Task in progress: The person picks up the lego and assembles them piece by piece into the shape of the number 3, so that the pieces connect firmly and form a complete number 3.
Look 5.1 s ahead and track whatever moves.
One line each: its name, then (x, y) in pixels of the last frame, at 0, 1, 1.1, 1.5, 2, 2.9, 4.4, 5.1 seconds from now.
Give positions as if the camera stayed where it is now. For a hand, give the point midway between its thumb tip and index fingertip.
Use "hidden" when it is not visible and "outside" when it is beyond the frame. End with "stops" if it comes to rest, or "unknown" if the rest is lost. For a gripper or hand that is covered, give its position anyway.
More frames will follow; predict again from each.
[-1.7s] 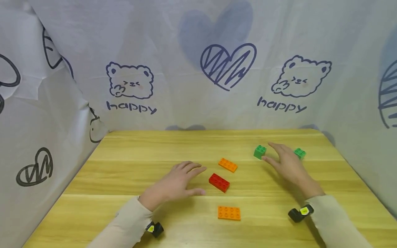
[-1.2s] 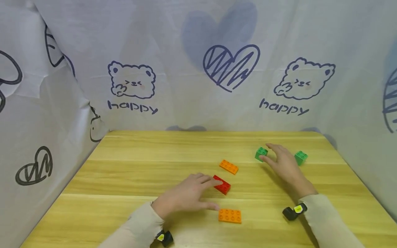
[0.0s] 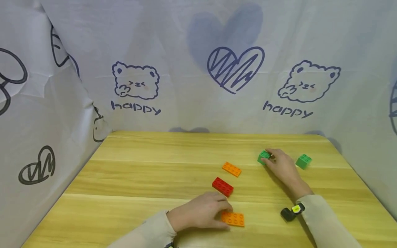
green square lego brick: (264, 157) (264, 159) (264, 159) (261, 160) (257, 171) (246, 192) (238, 212) (238, 212)
right hand: (259, 152) (259, 153) (259, 153) (257, 156) (252, 166) (240, 185) (232, 208) (232, 208)

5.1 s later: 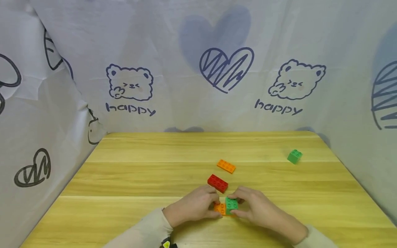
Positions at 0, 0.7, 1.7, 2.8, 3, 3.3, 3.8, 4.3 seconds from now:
red rectangular lego brick: (218, 183) (218, 183) (218, 183) (219, 185) (219, 185) (219, 184) (220, 181) (224, 190)
left hand: (217, 207) (217, 207) (215, 183) (219, 182) (219, 182) (219, 180) (221, 179) (226, 186)

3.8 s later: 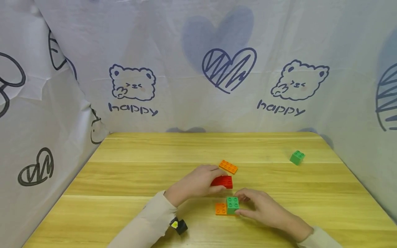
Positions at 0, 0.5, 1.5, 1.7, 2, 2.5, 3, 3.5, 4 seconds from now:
red rectangular lego brick: (222, 182) (226, 190) (229, 200) (229, 200) (230, 202) (229, 202) stops
left hand: (223, 179) (228, 187) (231, 196) (231, 196) (231, 198) (231, 198) (231, 198) (231, 198) (226, 197)

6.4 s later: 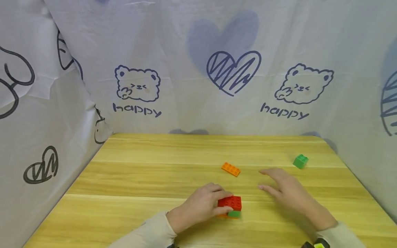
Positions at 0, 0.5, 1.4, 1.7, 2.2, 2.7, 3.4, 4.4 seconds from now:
green square lego brick: (301, 161) (301, 161) (301, 161) (300, 162) (300, 162) (298, 162) (290, 160) (275, 162)
right hand: (254, 175) (272, 164) (291, 156) (293, 156) (294, 157) (291, 157) (283, 156) (269, 159)

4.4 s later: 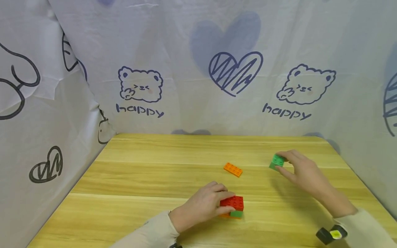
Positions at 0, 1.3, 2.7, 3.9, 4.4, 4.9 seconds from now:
green square lego brick: (277, 162) (252, 183) (240, 196) stops
left hand: (232, 199) (230, 200) (230, 200) (230, 199) (230, 199) (226, 179)
right hand: (271, 159) (246, 181) (235, 192) stops

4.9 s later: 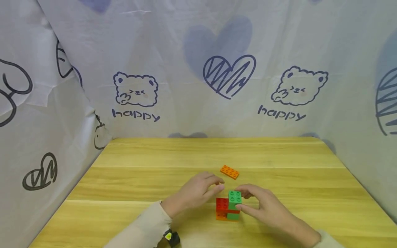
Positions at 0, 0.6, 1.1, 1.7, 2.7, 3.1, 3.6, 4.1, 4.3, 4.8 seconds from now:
flat orange lego plate: (230, 172) (230, 172) (230, 172) (231, 172) (228, 168) (226, 165) (225, 164) (225, 171) (227, 176) (230, 189)
left hand: (222, 182) (224, 170) (228, 169) (231, 170) (228, 167) (226, 164) (226, 164) (228, 170) (229, 176) (233, 187)

